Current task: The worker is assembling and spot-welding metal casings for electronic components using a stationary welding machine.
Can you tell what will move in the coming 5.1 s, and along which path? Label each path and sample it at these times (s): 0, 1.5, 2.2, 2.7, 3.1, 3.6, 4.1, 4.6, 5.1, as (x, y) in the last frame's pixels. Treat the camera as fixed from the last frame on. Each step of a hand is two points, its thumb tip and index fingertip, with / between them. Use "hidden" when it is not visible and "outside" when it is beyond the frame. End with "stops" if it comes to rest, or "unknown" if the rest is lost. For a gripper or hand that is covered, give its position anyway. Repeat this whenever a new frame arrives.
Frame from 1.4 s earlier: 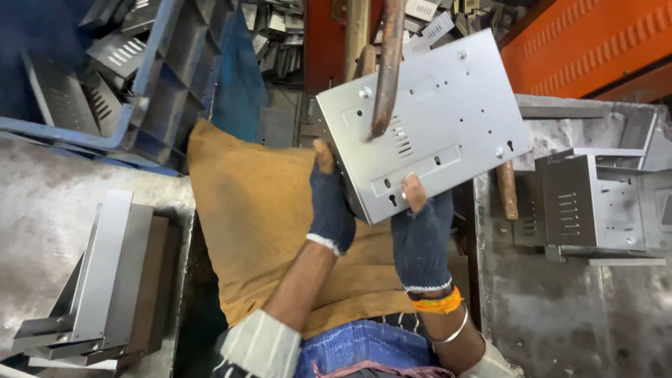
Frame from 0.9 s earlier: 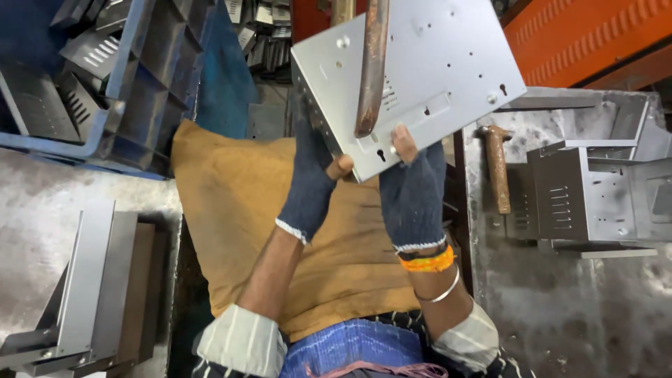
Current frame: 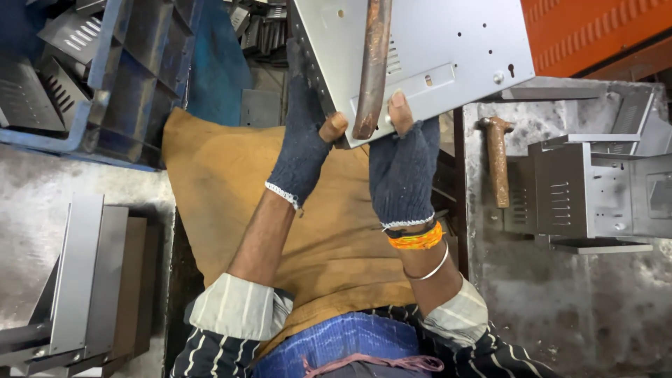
grey sheet-metal casing: (410, 55) (430, 61) (425, 57) (427, 54) (420, 44) (408, 36) (399, 37) (352, 30) (361, 22)
left hand: (347, 121)/(315, 61) (293, 94)/(286, 68) (325, 120)/(341, 85) (332, 125)/(345, 101) (339, 130)/(349, 102) (366, 141)/(351, 99) (342, 140)/(316, 97) (289, 144)/(281, 106) (289, 117)/(279, 100)
right hand: (401, 101)/(408, 72) (436, 120)/(439, 77) (447, 90)/(459, 60) (449, 90)/(459, 57) (460, 66)/(452, 36) (454, 53)/(451, 19) (443, 65)/(433, 30) (399, 70)/(400, 31) (426, 68)/(418, 42)

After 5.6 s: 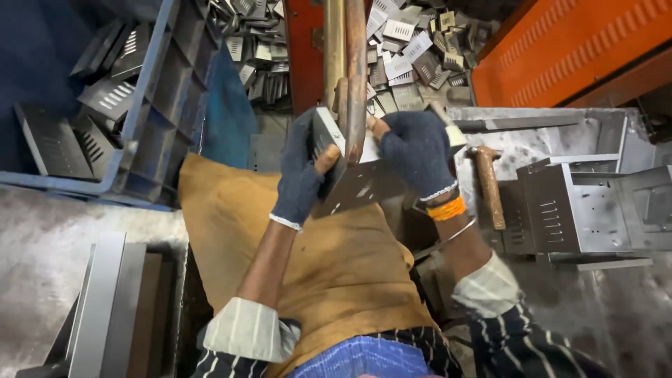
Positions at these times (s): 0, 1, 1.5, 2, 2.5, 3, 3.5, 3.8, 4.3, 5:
grey sheet-metal casing: (376, 163) (411, 99) (348, 192) (299, 151) (305, 105) (297, 99) (316, 121) (391, 176) (643, 191) outside
left hand: (336, 144)/(316, 112) (345, 137)/(330, 77) (247, 187)/(270, 163) (339, 137)/(315, 143) (326, 137)/(311, 132) (329, 131)/(316, 128) (330, 144)/(317, 137) (356, 189)/(339, 193) (617, 284)/(639, 242) (490, 208)/(475, 212)
right hand: (370, 119)/(380, 137) (378, 109)/(393, 121) (386, 158)/(388, 191) (374, 177)/(380, 129) (353, 176)/(374, 117) (360, 175)/(374, 112) (362, 176)/(385, 117) (398, 206)/(398, 144) outside (623, 195)/(617, 205)

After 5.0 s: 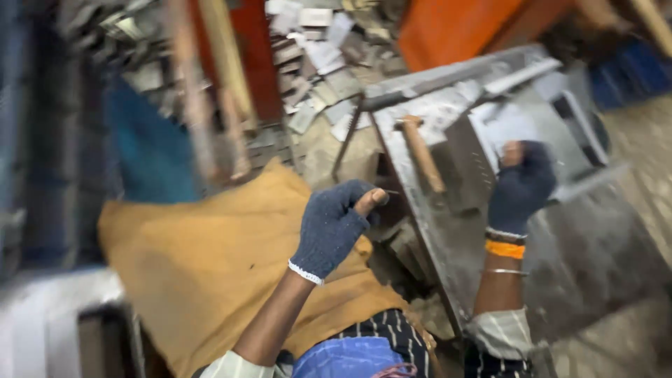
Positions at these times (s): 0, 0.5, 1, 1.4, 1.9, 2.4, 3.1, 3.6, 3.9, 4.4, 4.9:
grey sheet-metal casing: (530, 126) (452, 160) stops
grey sheet-metal casing: hidden outside outside (4, 247) (131, 237) (298, 114) (272, 132) (283, 149) (276, 157) (271, 164) (254, 161)
small louvered metal end plate: outside outside outside outside outside outside (213, 211) (216, 215) (232, 221) (238, 229) (216, 219)
left hand: (382, 197)/(374, 204) (98, 331)/(16, 342) outside outside outside (42, 213)/(13, 195) (204, 212)/(235, 204) (220, 219)/(239, 207) (212, 216)/(244, 198) (201, 206)/(234, 181) (262, 249)/(200, 198)
right hand: (509, 143)/(509, 153) (200, 292)/(157, 291) outside (149, 250)/(152, 226) (219, 262)/(224, 237) (359, 187)/(382, 157) (309, 170)/(309, 146) (307, 200)/(316, 177) (299, 212)/(309, 185) (298, 213)/(308, 188) (295, 206)/(302, 179)

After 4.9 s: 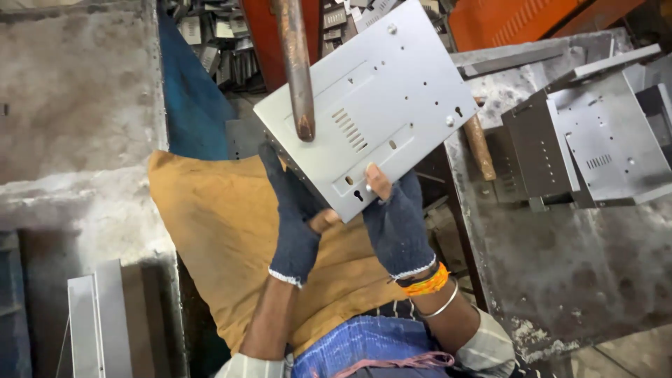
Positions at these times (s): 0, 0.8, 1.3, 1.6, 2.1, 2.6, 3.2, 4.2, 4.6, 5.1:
grey sheet-metal casing: (365, 110) (330, 63) (335, 64) (347, 65) (345, 81) (359, 72) (349, 66) (339, 61) (339, 62) (332, 60)
small louvered metal end plate: (292, 170) (254, 111) (253, 107) (274, 131) (310, 170) (340, 164) (340, 159) (350, 150) (354, 147) (354, 139)
left hand: (334, 210)/(265, 147) (320, 172)/(236, 95) (320, 171)/(244, 95) (320, 176)/(265, 108) (239, 135)/(236, 97) (273, 149)/(281, 118) (263, 138)/(271, 118) (310, 152)/(280, 140) (312, 151)/(280, 138) (309, 151)/(282, 133)
right hand: (372, 171)/(376, 143) (337, 109)/(338, 87) (339, 108)/(342, 85) (344, 120)/(354, 94) (380, 120)/(372, 86) (386, 108)/(391, 79) (382, 96)/(391, 63) (384, 72)/(379, 40) (384, 70)/(376, 37) (376, 58)/(366, 28)

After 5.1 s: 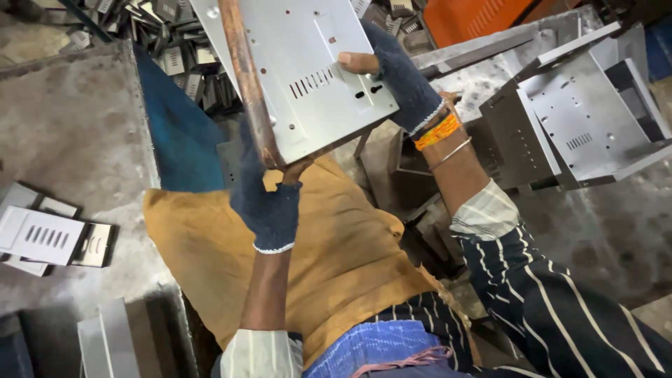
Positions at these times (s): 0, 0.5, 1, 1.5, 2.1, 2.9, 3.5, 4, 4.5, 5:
grey sheet-metal casing: (304, 71) (287, 75) (258, 79) (269, 79) (311, 80) (324, 170) (355, 131) (358, 121) (306, 221) (212, 179)
small louvered metal end plate: (338, 145) (326, 158) (304, 167) (284, 175) (278, 171) (268, 164) hidden hidden (281, 236) hidden
left hand: (297, 163)/(268, 150) (274, 168)/(243, 141) (227, 189)/(215, 165) (235, 176)/(220, 157) (349, 192)/(274, 156) (279, 157)/(255, 124) (301, 182)/(264, 111) (299, 168)/(267, 107) (211, 238)/(236, 204) (281, 159)/(262, 170)
right hand: (346, 64)/(333, 36) (342, 80)/(328, 51) (307, 102)/(302, 65) (322, 98)/(318, 66) (368, 87)/(350, 59) (319, 122)/(333, 134) (325, 125)/(354, 138) (324, 118)/(348, 131) (351, 171)/(361, 185) (327, 192)/(323, 132)

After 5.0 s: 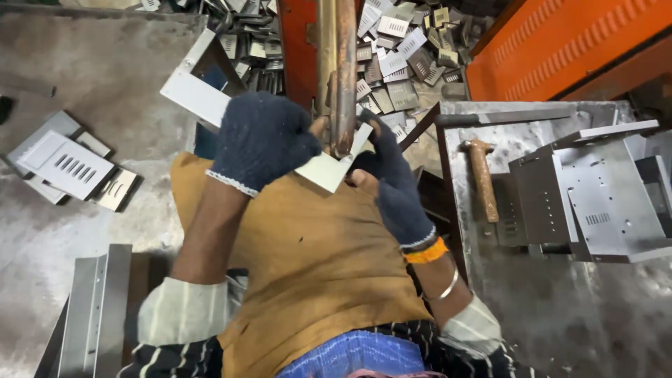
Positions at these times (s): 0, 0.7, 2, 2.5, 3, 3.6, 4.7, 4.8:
grey sheet-metal casing: (268, 126) (266, 114) (618, 160) (665, 173) (613, 181) (613, 181) hidden hidden
small louvered metal end plate: hidden hidden hidden (585, 163) (604, 186) hidden hidden hidden
grey sheet-metal casing: (116, 311) (116, 311) (116, 311) (116, 311) (116, 311) (97, 314) (197, 152) (196, 154)
left hand: (325, 133)/(304, 139) (327, 131)/(307, 134) (592, 256)/(603, 221) (523, 229)/(517, 223) (325, 184)/(329, 167) (127, 290)/(84, 289) (124, 145)/(45, 164) (121, 151)/(48, 165)
right hand: (356, 176)/(367, 123) (347, 173)/(364, 118) outside (586, 174)/(616, 160) (349, 198)/(346, 188) (203, 258)/(203, 249) (243, 191)/(271, 183) (243, 192)/(270, 183)

